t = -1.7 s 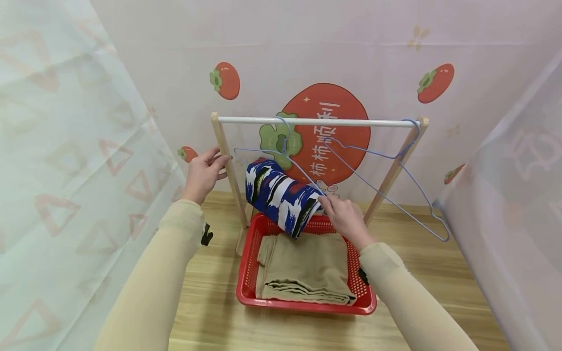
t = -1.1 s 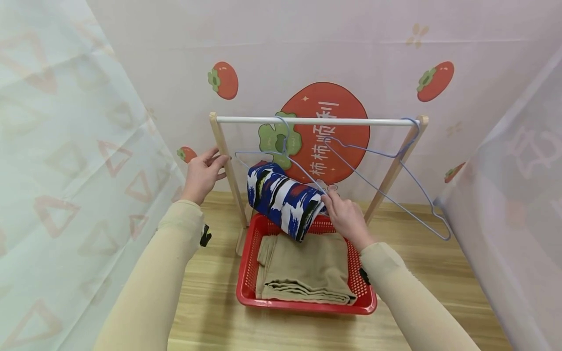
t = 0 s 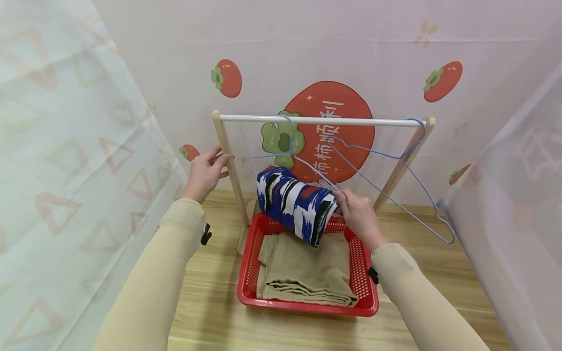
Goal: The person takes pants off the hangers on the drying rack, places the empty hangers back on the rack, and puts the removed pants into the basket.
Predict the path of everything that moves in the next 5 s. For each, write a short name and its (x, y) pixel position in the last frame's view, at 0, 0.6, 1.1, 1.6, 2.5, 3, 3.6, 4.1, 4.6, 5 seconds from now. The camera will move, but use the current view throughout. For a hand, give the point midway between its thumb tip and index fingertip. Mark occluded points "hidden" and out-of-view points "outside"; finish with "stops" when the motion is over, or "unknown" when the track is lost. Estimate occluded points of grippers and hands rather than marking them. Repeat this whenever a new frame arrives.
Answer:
blue and white camouflage pants: (295, 205) (301, 207) (297, 214) (299, 213) (302, 227) (303, 227) (302, 228) (302, 225) (300, 223) (296, 222)
light blue wire hanger: (292, 164) (301, 162) (306, 162) (311, 160) (315, 171) stops
left hand: (224, 148) (224, 149) (224, 149) (224, 148) (224, 148) (223, 148) (244, 175) (304, 250) (309, 256) (308, 255)
right hand: (333, 199) (343, 197) (349, 198) (356, 198) (363, 210) (364, 212) (362, 214) (362, 214) (361, 216) (359, 218)

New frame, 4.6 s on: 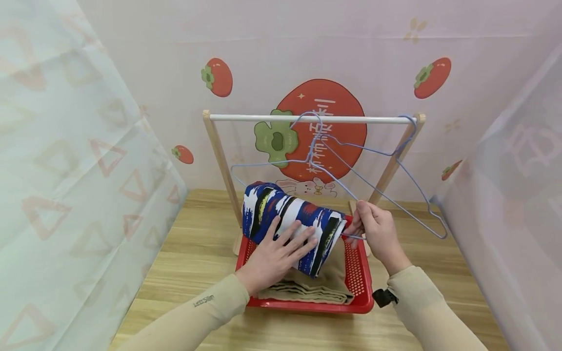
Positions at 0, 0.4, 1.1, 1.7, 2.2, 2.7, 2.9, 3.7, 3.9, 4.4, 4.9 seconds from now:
blue and white camouflage pants: (292, 222) (289, 222) (286, 217) (280, 211) (276, 203) (269, 200) (266, 199) (268, 198) (268, 197) (271, 197) (289, 196)
left hand: (302, 255) (301, 254) (319, 242) (312, 228) (298, 232) (280, 226) (276, 224) (278, 216) (270, 215) (267, 210) (258, 195)
right hand: (353, 214) (351, 216) (343, 219) (341, 220) (342, 218) (348, 219) (348, 219) (352, 223) (352, 222) (354, 219) (359, 219)

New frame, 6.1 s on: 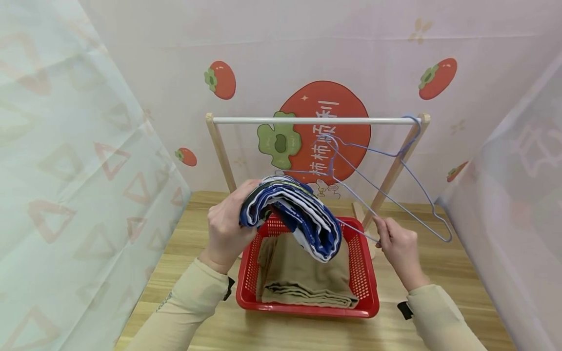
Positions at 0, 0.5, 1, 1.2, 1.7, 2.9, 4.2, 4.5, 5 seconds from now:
blue and white camouflage pants: (292, 212) (294, 215) (294, 216) (295, 217) (294, 214) (308, 205) (311, 192) (310, 197) (309, 218)
light blue wire hanger: (330, 183) (355, 170) (377, 166) (382, 167) (384, 174) (380, 172) stops
left hand: (256, 194) (259, 193) (257, 194) (256, 195) (255, 194) (275, 192) (283, 185) (279, 189) (276, 215)
right hand: (375, 228) (398, 216) (411, 211) (417, 212) (434, 207) (332, 203) (343, 190) (340, 195) (338, 228)

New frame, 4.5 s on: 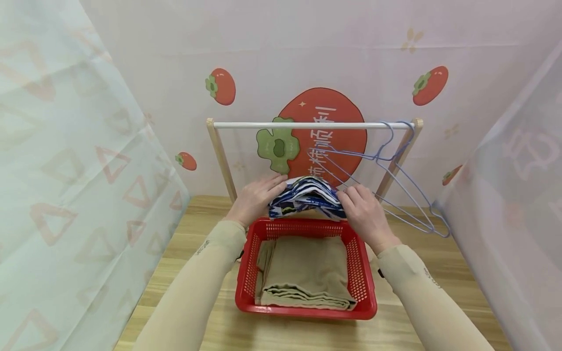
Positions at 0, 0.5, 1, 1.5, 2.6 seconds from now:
blue and white camouflage pants: (307, 198) (307, 219) (309, 233) (309, 241) (305, 257)
left hand: (278, 191) (275, 216) (274, 243) (271, 256) (272, 277)
right hand: (337, 196) (335, 228) (333, 256) (331, 279) (325, 296)

